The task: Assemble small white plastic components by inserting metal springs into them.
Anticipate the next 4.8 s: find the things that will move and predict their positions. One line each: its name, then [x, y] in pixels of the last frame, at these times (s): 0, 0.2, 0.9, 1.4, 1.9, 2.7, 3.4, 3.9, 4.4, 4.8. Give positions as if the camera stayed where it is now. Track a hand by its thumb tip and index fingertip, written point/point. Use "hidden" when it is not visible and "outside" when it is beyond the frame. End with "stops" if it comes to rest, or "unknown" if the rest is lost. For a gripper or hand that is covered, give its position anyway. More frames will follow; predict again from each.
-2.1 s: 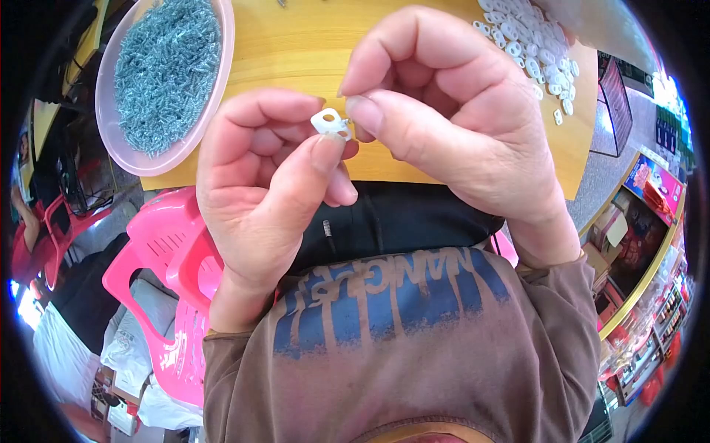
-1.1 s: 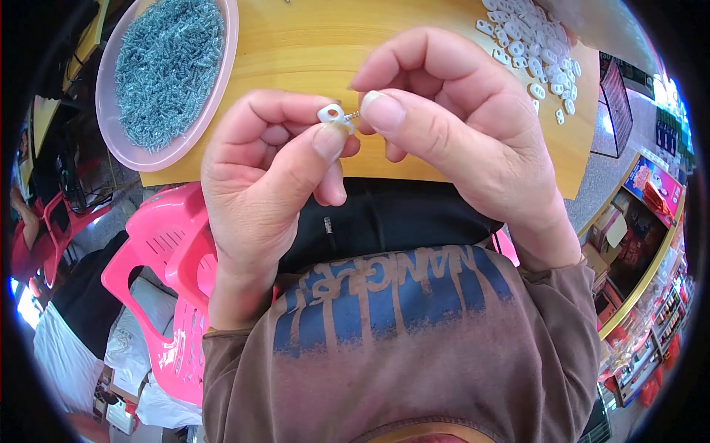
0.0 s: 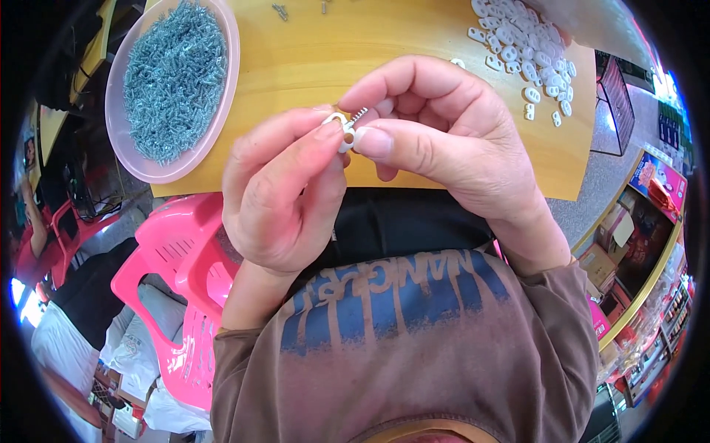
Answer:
small white two-hole plastic insert: [342, 131] [347, 129] [345, 124] [336, 123] [320, 127] [353, 122] [348, 120] [366, 101] [365, 105] [361, 112]
small metal coil spring: [358, 115] [361, 116] hidden hidden [337, 121] [371, 120] [369, 116] [389, 99] [383, 104] [382, 108]
white oval plastic housing: [458, 63] [458, 63] [458, 63] [458, 63] [461, 70] [464, 77] [437, 89] [450, 99] [445, 102] [441, 102]
left hand: [334, 145]/[334, 125] [337, 147]/[337, 125] [334, 142]/[329, 127] [332, 138]/[331, 133] [310, 132]/[316, 126] [336, 122]/[344, 119] [329, 119]/[339, 113] [352, 108]/[349, 96] [350, 110]/[349, 102] [344, 114]/[342, 105]
right hand: [371, 134]/[344, 107] [381, 121]/[359, 100] [380, 115]/[363, 107] [374, 117]/[361, 117] [437, 103]/[426, 78] [462, 81]/[457, 69] [453, 87]/[419, 67] [462, 93]/[414, 73] [451, 105]/[412, 76] [445, 105]/[411, 75]

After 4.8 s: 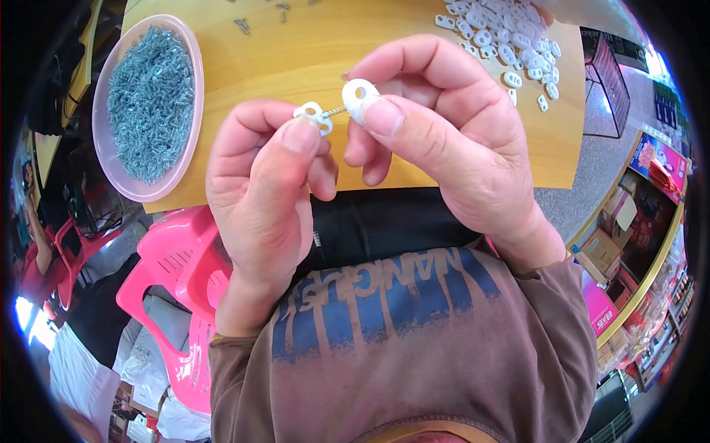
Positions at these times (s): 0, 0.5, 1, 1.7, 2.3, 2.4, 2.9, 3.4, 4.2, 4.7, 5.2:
small white two-hole plastic insert: [314, 119] [319, 119] [320, 119] [323, 119] [332, 122] [333, 124] [351, 135] [346, 138] [352, 153] [347, 155] [356, 157]
small metal coil spring: [335, 112] [341, 111] [339, 113] [341, 116] [356, 114] [359, 114] [373, 116] [363, 123] [365, 127] [354, 126] [358, 131]
white oval plastic housing: [361, 101] [370, 96] [363, 97] [363, 102] [360, 111] [362, 113] [379, 114] [363, 120] [363, 126] [347, 126] [358, 128]
left hand: [294, 124]/[296, 113] [301, 124]/[302, 115] [304, 125]/[302, 117] [303, 125]/[309, 121] [305, 125]/[320, 126] [309, 130]/[320, 126] [329, 146]/[340, 130] [323, 136]/[332, 149] [345, 170]/[329, 91] [339, 170]/[325, 104] [352, 176]/[323, 101]
right hand: [386, 102]/[356, 74] [388, 102]/[357, 70] [381, 110]/[353, 68] [379, 123]/[352, 73] [371, 141]/[344, 84] [374, 142]/[347, 84] [394, 137]/[353, 85] [382, 144]/[343, 98] [394, 157]/[365, 94] [388, 147]/[354, 98] [384, 171]/[365, 103]

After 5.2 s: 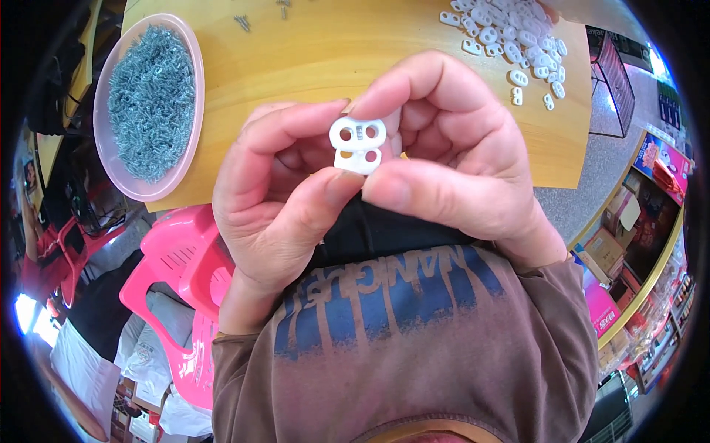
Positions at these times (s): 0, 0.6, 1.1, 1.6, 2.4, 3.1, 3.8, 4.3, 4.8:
small white two-hole plastic insert: [357, 159] [348, 177] [359, 182] [354, 179] [354, 183] [360, 187] [357, 186] [351, 186] [350, 177]
small metal coil spring: [359, 132] [353, 150] [356, 155] [351, 150] [355, 161] [360, 164] [357, 166] [352, 167] [348, 153]
white oval plastic housing: [357, 133] [353, 150] [356, 155] [351, 150] [356, 162] [360, 166] [358, 167] [352, 171] [351, 157]
left hand: [353, 178]/[322, 101] [347, 206]/[322, 122] [345, 217]/[326, 132] [340, 215]/[320, 128] [341, 206]/[330, 138] [350, 208]/[335, 148] [348, 207]/[331, 154] [339, 204]/[328, 159] [334, 201]/[325, 140]
right hand: [386, 175]/[366, 104] [386, 199]/[359, 124] [382, 215]/[361, 139] [377, 199]/[357, 127] [377, 202]/[360, 143] [380, 209]/[358, 147] [378, 201]/[358, 148] [373, 199]/[355, 155] [379, 197]/[349, 135]

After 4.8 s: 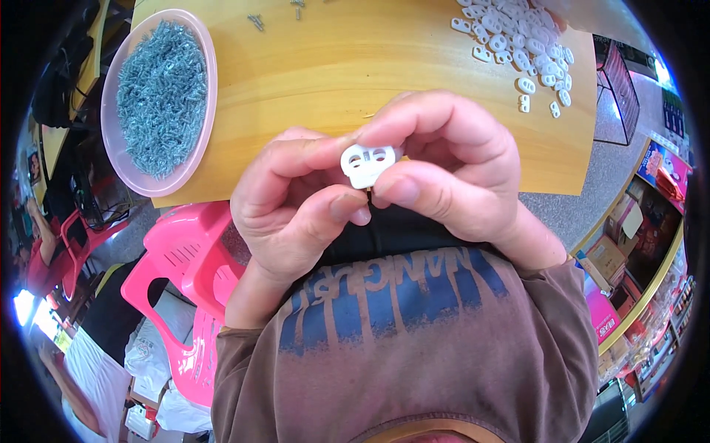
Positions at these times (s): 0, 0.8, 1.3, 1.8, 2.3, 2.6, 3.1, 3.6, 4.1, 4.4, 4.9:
small white two-hole plastic insert: [367, 178] [366, 170] [363, 168] [359, 167] [358, 159] [357, 156] [357, 153] [365, 154] [364, 158] [369, 169] [363, 159]
small metal coil spring: [366, 155] [364, 146] [360, 150] [355, 151] [352, 140] [352, 134] [355, 132] [360, 135] [360, 140] hidden hidden
white oval plastic housing: [368, 159] [364, 150] [361, 152] [355, 152] [353, 142] [353, 137] [356, 135] [362, 138] [362, 143] [370, 159] [364, 143]
left hand: [350, 201]/[343, 141] [356, 192]/[340, 134] [345, 184]/[340, 127] [344, 183]/[327, 121] [342, 178]/[325, 113] [340, 173]/[324, 111] [340, 171]/[325, 109] [348, 171]/[332, 111] [352, 175]/[338, 122] [358, 183]/[352, 144] [352, 175]/[348, 128]
right hand: [395, 199]/[367, 138] [400, 167]/[366, 120] [378, 202]/[365, 130] [376, 193]/[356, 134] [382, 178]/[351, 116] [378, 175]/[354, 117] [379, 168]/[356, 116] [385, 174]/[361, 115] [387, 172]/[360, 122] [393, 179]/[369, 137] [389, 172]/[364, 127]

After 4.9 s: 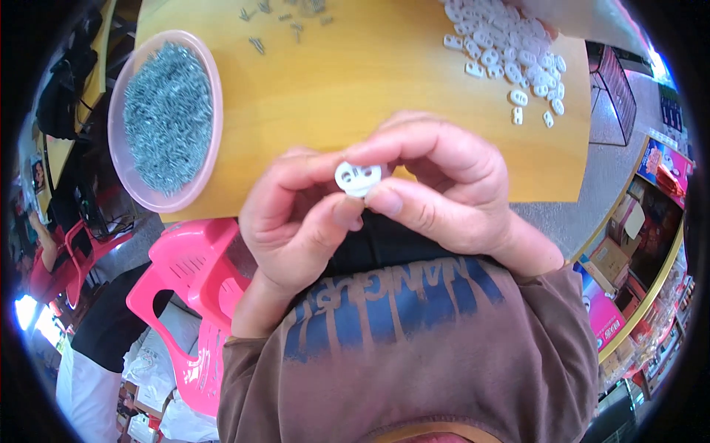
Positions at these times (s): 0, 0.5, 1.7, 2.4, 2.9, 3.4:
small white two-hole plastic insert: [358, 188] [374, 153] hidden hidden hidden hidden
white oval plastic housing: [358, 174] [372, 147] hidden hidden hidden hidden
small white two-hole plastic insert: [453, 42] [453, 42] [453, 42] [456, 50] [424, 77] [408, 73]
left hand: [349, 202]/[344, 160] [359, 165]/[361, 134] [323, 87]/[328, 65] [439, 74]/[446, 51] [415, 85]/[412, 75] [404, 77]/[387, 73]
right hand: [381, 199]/[358, 160] [394, 169]/[378, 136] [351, 205]/[340, 192] [362, 246]/[351, 232] [359, 239]/[350, 232] [358, 226]/[347, 220]

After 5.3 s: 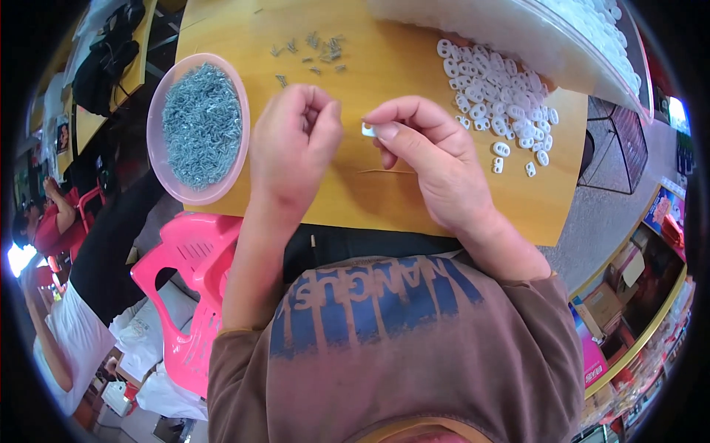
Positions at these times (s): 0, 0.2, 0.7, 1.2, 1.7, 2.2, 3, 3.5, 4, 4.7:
small white two-hole plastic insert: [368, 130] [362, 146] [378, 158] [378, 145] [374, 150] [358, 147] [358, 159] [366, 162] stops
small metal coil spring: hidden [355, 130] [369, 143] [379, 140] [379, 147] [374, 150] [382, 149] [376, 155] hidden hidden
left hand: [329, 108]/[320, 112] [347, 136]/[334, 139] [362, 156]/[354, 152] [374, 173]/[360, 152] [371, 165]/[361, 141] [361, 157]/[350, 133] [352, 173]/[334, 138] [361, 178]/[340, 141] unknown
right hand: [387, 130]/[370, 118] [382, 142]/[365, 130] [388, 140]/[373, 142] [402, 144]/[386, 142] [403, 146]/[382, 143] [400, 146]/[377, 143] [409, 144]/[389, 145] [397, 151]/[386, 152] unknown

